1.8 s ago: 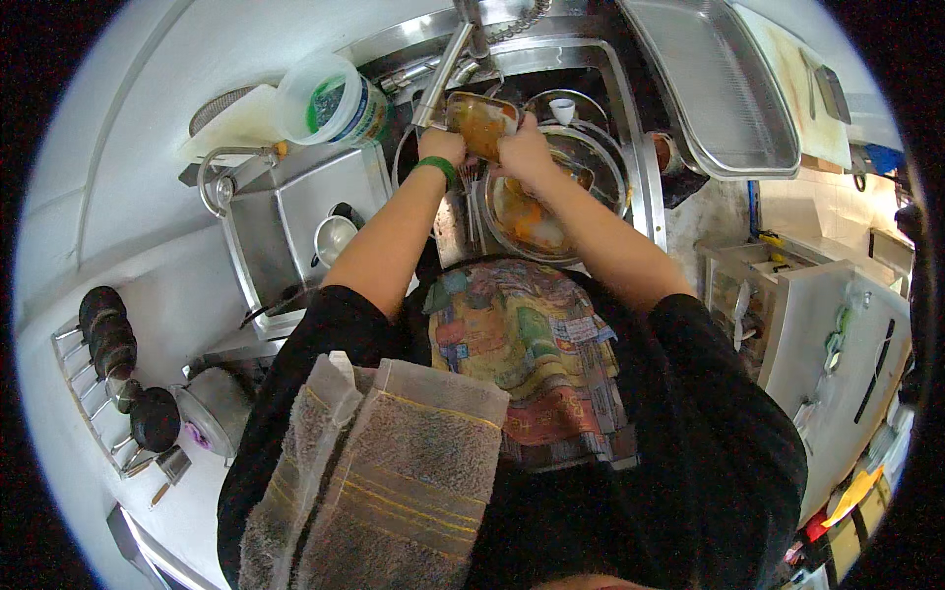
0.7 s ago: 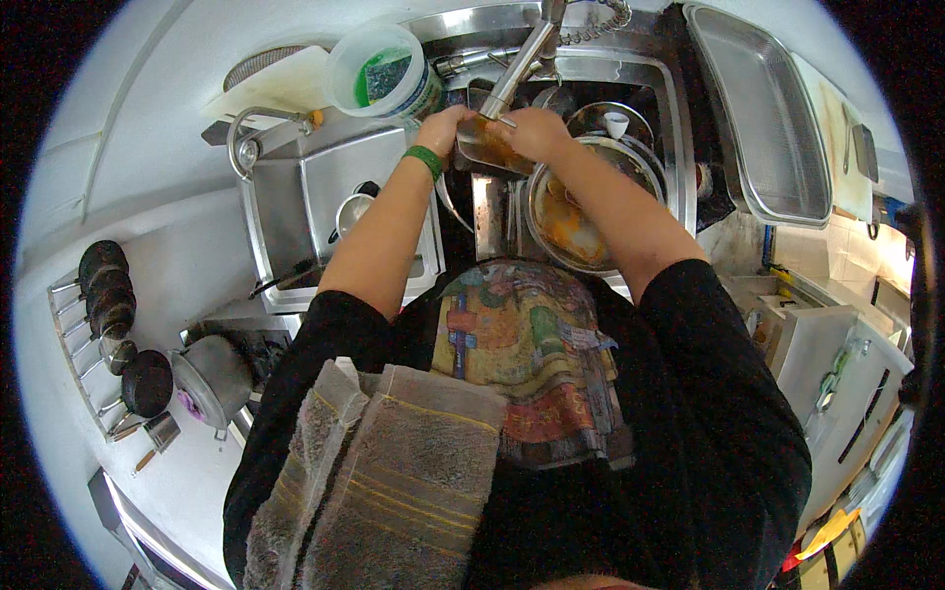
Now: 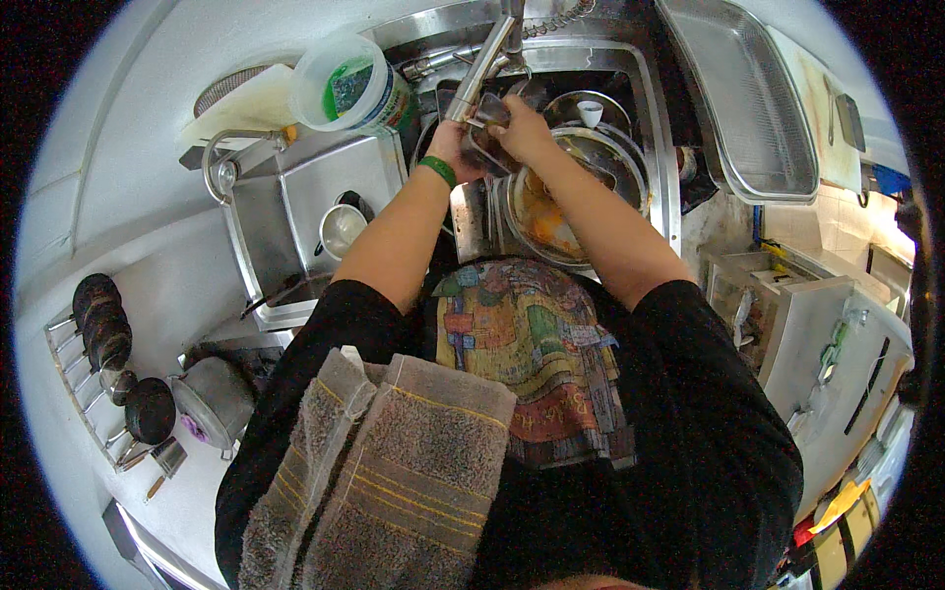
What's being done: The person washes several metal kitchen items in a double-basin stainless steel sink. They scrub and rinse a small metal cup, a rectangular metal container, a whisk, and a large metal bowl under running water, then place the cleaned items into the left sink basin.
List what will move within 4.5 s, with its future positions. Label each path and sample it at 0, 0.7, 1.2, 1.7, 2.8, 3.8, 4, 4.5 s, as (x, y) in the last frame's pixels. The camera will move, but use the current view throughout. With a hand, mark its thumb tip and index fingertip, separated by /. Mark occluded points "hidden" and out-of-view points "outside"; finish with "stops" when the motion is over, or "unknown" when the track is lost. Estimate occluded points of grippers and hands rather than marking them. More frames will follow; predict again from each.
small rectangular steel pan: (486, 136) (516, 122) (508, 154) (501, 112) (460, 142) (323, 234) (342, 240) (311, 266)
small rectangular steel pan: hidden (575, 185) (575, 185) (575, 185) (575, 185) (550, 200) (535, 192) (536, 187)
left hand: (472, 106)/(499, 117) (493, 133)/(477, 130) (538, 129)/(512, 123) (488, 119)/(495, 127) (434, 147)/(423, 124) (326, 254)/(338, 252) (325, 240)/(339, 248) (389, 199)/(390, 192)
right hand: (492, 124)/(504, 109) (543, 136)/(543, 130) (535, 163)/(532, 176) (523, 126)/(535, 114) (494, 115)/(488, 103) (589, 199)/(593, 193) (573, 200)/(578, 203) (531, 200)/(547, 198)

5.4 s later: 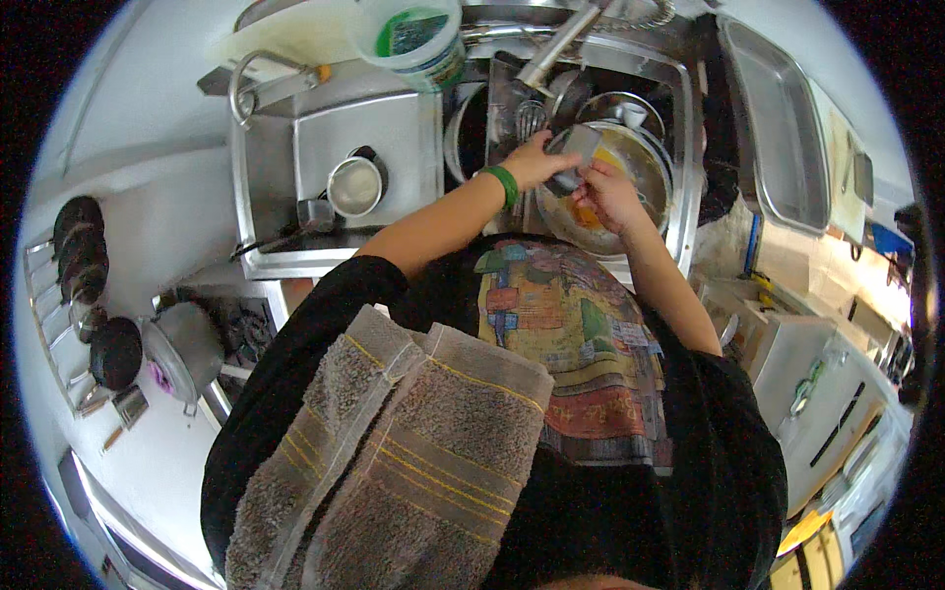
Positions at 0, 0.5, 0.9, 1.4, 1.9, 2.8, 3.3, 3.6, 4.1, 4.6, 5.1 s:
small rectangular steel pan: (573, 156) (567, 149) (537, 137) (534, 130) (579, 135) (572, 113) (538, 117) (537, 119) (548, 110) (528, 92) (554, 96)
small rectangular steel pan: hidden hidden hidden hidden (520, 139) (520, 167) stops
left hand: (577, 160)/(546, 134) (572, 156)/(547, 114) (548, 150)/(515, 100) (547, 146)/(525, 103) (503, 124)/(500, 110) (544, 102)/(546, 86) (528, 116)/(520, 105) (527, 118)/(522, 107) (529, 98)/(518, 80) (499, 92)/(478, 80) (527, 118)/(521, 115)
right hand: (583, 168)/(577, 174) (564, 166)/(563, 169) (532, 165)/(543, 163) (521, 164)/(539, 154) (596, 142)/(586, 143) (589, 125)/(594, 104) (555, 103)/(552, 94) (552, 111)/(555, 106) (670, 162)/(676, 164) (709, 190)/(715, 194) (578, 106)/(577, 89)

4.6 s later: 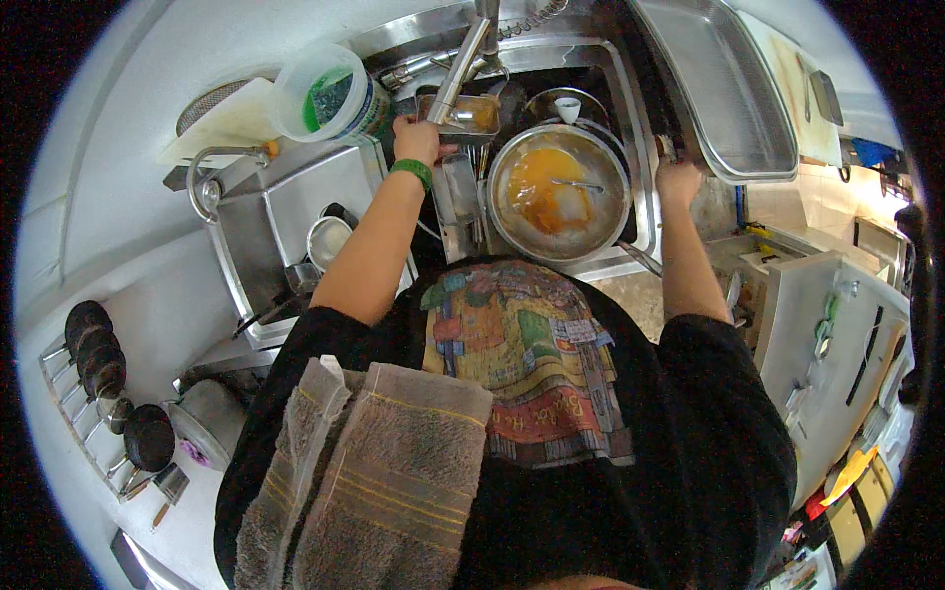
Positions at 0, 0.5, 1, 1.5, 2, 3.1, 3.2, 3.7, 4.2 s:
small rectangular steel pan: (461, 117) (486, 115) (492, 129) (478, 126) (441, 141) (441, 113) (450, 116) (422, 137) (314, 255)
small rectangular steel pan: (456, 192) (456, 192) (456, 192) (456, 192) (456, 192) (456, 192) (456, 192) (456, 192) (435, 234)
left hand: (433, 126)/(412, 118) (467, 142)/(462, 140) (472, 128)/(450, 126) (464, 119)/(455, 108) (412, 106)/(427, 112) (463, 128)/(418, 100) (462, 131)/(424, 106) (390, 130)/(410, 131) (319, 253)/(315, 249)
right hand: (670, 159)/(678, 161) (511, 117)/(508, 99) (522, 127)/(516, 132) (493, 116)/(502, 108) (440, 120)/(446, 131) (457, 94)/(448, 99) (476, 88)/(459, 101) (455, 112)/(454, 120) (453, 208)/(471, 201)

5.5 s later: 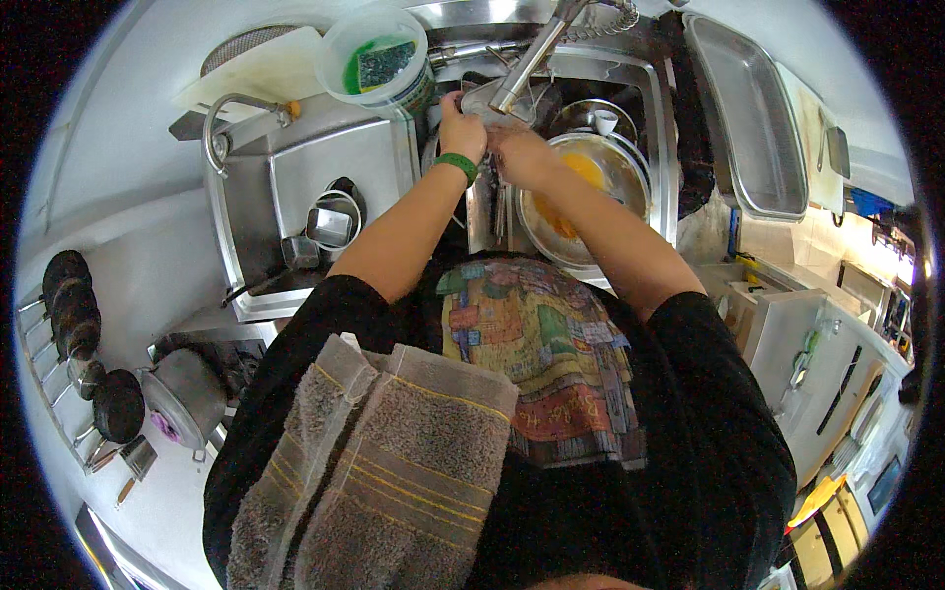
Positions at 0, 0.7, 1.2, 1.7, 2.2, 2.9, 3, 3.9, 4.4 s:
small rectangular steel pan: (495, 112) (510, 112) (527, 126) (529, 125) (517, 152) (490, 137) (492, 141) (510, 155) (522, 106)
left hand: (470, 116)/(458, 96) (504, 140)/(510, 123) (511, 134)/(492, 123) (502, 124)/(500, 130) (505, 115)/(493, 113) (475, 142)/(467, 113) (472, 145)/(466, 115) (494, 145)/(486, 136) (487, 115)/(475, 99)
right hand: (497, 150)/(481, 141) (530, 124)/(548, 84) (549, 137)/(556, 91) (554, 132)/(555, 120) (548, 149)/(538, 136) (515, 145)/(515, 117) (520, 138)/(514, 110) (526, 138)/(524, 129) (534, 128)/(534, 123)

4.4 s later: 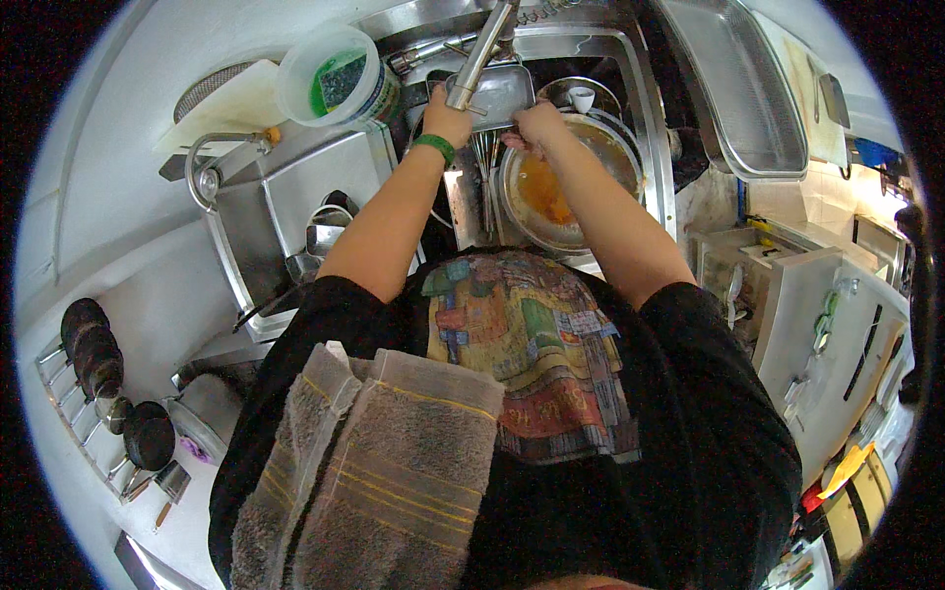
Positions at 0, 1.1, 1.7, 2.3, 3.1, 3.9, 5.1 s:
small rectangular steel pan: (495, 96) (503, 121) (383, 146) (316, 245) (321, 249) (321, 249) (333, 250)
metal wire whisk: (486, 177) (486, 177) (486, 177) (473, 171) (441, 136) (480, 121) (374, 255)
left hand: (461, 110)/(448, 96) (497, 108)/(477, 80) (337, 146)/(348, 137) (321, 258)/(311, 252) (493, 136)/(470, 123) (480, 75)/(489, 76) (354, 265)/(355, 263)
right hand: (511, 116)/(511, 111) (526, 100)/(506, 105) (473, 101)/(471, 101) (480, 124)/(500, 121) (485, 76)/(476, 79) (527, 156)/(543, 160) (414, 241)/(415, 239)

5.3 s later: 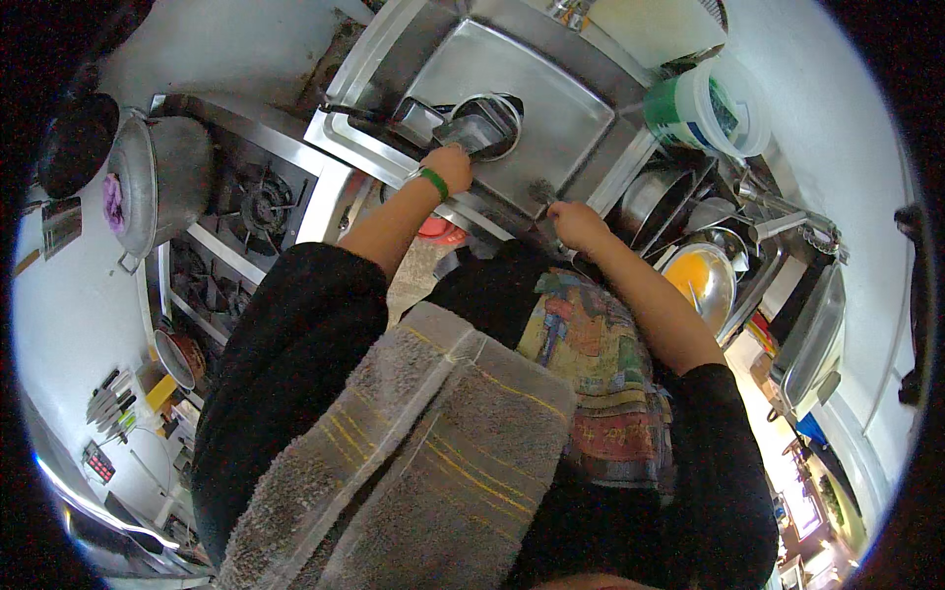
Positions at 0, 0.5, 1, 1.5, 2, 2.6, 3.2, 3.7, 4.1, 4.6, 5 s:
small rectangular steel pan: (470, 134) (589, 165) (719, 219) (718, 229) (694, 223) (703, 226) (728, 234) (720, 234) (708, 232) (702, 220) (704, 197)
metal wire whisk: (545, 201) (601, 158) stops
left hand: (466, 170)/(460, 165) (537, 202)/(556, 194) (684, 227)/(692, 215) (705, 225)/(678, 199) (695, 224)/(696, 190) (700, 194)/(692, 184) (681, 232)/(682, 215) (707, 217)/(704, 186) (702, 205)/(711, 194) (707, 194)/(702, 185) (707, 179)/(717, 167)
right hand: (558, 220)/(554, 216) (616, 189)/(612, 172) (716, 235)/(722, 224) (707, 242)/(714, 232) (693, 234)/(687, 235) (711, 237)/(725, 218) (730, 248)/(749, 236) (721, 243)/(739, 233) (713, 239)/(726, 226) (699, 209)/(710, 209) (676, 197)/(669, 201)

